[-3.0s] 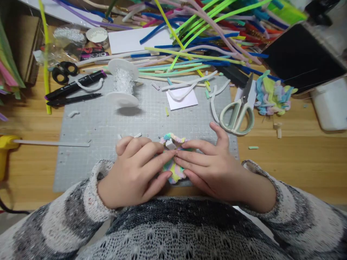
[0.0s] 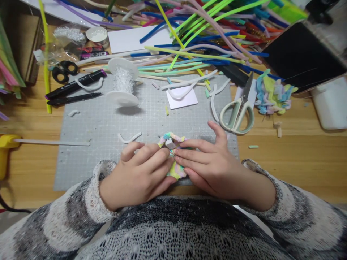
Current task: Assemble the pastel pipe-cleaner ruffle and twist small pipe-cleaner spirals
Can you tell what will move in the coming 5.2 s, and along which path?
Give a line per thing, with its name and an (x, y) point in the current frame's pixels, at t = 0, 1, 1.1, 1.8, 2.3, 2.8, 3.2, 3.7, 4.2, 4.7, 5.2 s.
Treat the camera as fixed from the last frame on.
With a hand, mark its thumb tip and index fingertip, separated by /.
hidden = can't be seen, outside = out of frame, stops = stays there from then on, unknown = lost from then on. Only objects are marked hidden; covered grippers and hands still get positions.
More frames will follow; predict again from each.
right hand: (184, 166)/(175, 161) (184, 166)/(174, 163) (184, 167)/(174, 163) (187, 169)/(179, 164) (187, 167)/(178, 160) (185, 168)/(176, 164) (198, 166)/(186, 161) (188, 164)/(177, 157) (187, 161)/(178, 152) (185, 159)/(179, 151) (184, 162)/(177, 155)

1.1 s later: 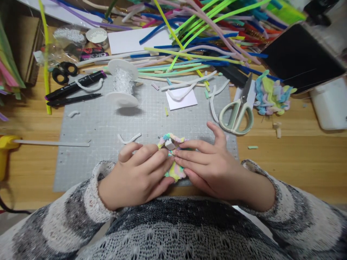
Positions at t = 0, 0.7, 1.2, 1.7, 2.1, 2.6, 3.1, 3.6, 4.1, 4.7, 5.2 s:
left hand: (172, 176)/(174, 160) (171, 178)/(172, 162) (173, 179)/(178, 162) (174, 180)/(176, 163) (171, 176)/(176, 162) (170, 175)/(176, 162) (170, 174)/(177, 162) (170, 174)/(176, 162) (170, 173)/(176, 162) (169, 173)/(176, 162) (164, 167)/(169, 157)
right hand: (184, 167)/(174, 163) (187, 170)/(178, 165) (187, 168)/(178, 161) (185, 169)/(176, 165) (198, 167)/(186, 162) (188, 165)/(177, 158) (187, 161)/(178, 153) (185, 159)/(178, 152) (184, 163)/(176, 156) (183, 162)/(178, 158) (186, 166)/(178, 160)

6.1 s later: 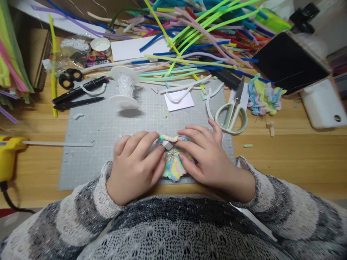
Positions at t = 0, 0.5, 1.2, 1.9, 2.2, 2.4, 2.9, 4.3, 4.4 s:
left hand: (163, 154)/(163, 149) (161, 156)/(163, 146) (167, 161)/(176, 152) (168, 162)/(174, 153) (169, 162)/(173, 154) (169, 163)/(174, 153) (172, 165)/(173, 154) (169, 173)/(175, 158) (170, 172)/(176, 158)
right hand: (181, 154)/(175, 146) (181, 154)/(174, 145) (181, 150)/(173, 146) (183, 147)/(183, 146) (183, 161)/(178, 159) (180, 173)/(173, 164) (182, 168)/(181, 169) (185, 166)/(174, 161) (185, 166)/(174, 160)

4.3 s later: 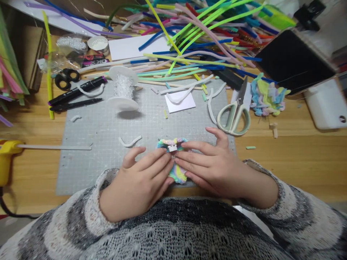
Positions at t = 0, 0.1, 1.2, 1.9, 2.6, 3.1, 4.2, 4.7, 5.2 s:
round pastel pipe-cleaner ruffle: (175, 160) (174, 159) (175, 161) (179, 161) (179, 160) (178, 160) (176, 165) (177, 169) (178, 170)
left hand: (171, 177)/(176, 162) (171, 177)/(177, 161) (171, 176)/(175, 166) (171, 179)/(174, 160) (171, 179)/(176, 160) (169, 178)/(174, 163) (159, 158)/(164, 147) (165, 171)/(163, 166) (177, 200)/(176, 169)
right hand: (187, 170)/(176, 164) (187, 169)/(176, 163) (186, 170)/(173, 171) (199, 154)/(189, 151) (199, 146)/(189, 143) (198, 142)/(188, 141) (200, 154)/(195, 138) (194, 172)/(185, 169) (189, 178)/(178, 173)

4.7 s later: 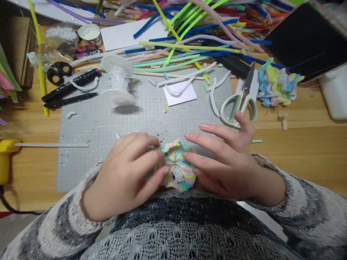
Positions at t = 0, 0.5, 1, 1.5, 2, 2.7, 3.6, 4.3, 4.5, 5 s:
left hand: (164, 168)/(163, 163) (177, 197)/(176, 165) (175, 190)/(177, 168) (176, 189)/(176, 165) (177, 186)/(172, 168) (169, 180)/(171, 166) (170, 181)/(179, 166) (166, 172)/(177, 161) (167, 173)/(174, 161) (168, 173)/(174, 161)
right hand: (196, 167)/(186, 165) (190, 174)/(179, 169) (190, 171)/(178, 168) (191, 172)/(179, 169) (186, 173)/(176, 165) (189, 173)/(179, 165) (197, 169)/(182, 165) (192, 171)/(186, 171) (191, 170)/(184, 168) (190, 167)/(182, 163)

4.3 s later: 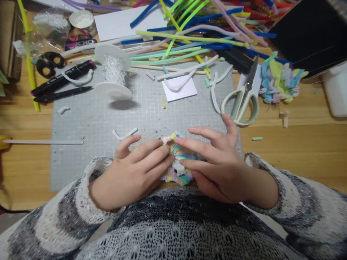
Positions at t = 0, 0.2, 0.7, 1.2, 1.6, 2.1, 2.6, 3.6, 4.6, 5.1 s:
left hand: (165, 170)/(176, 159) (165, 171)/(173, 159) (166, 171)/(173, 159) (167, 172)/(172, 161) (166, 171)/(167, 162) (165, 171)/(170, 160) (165, 171)/(170, 161) (165, 171)/(168, 162) unknown
right hand: (192, 169)/(185, 169) (191, 168)/(184, 166) (190, 165)/(182, 161) (190, 167)/(182, 165) (187, 162)/(175, 155) (186, 158)/(178, 155) (188, 162)/(178, 157) (183, 157)/(172, 153) (218, 146)/(193, 143) (198, 163)/(183, 149)

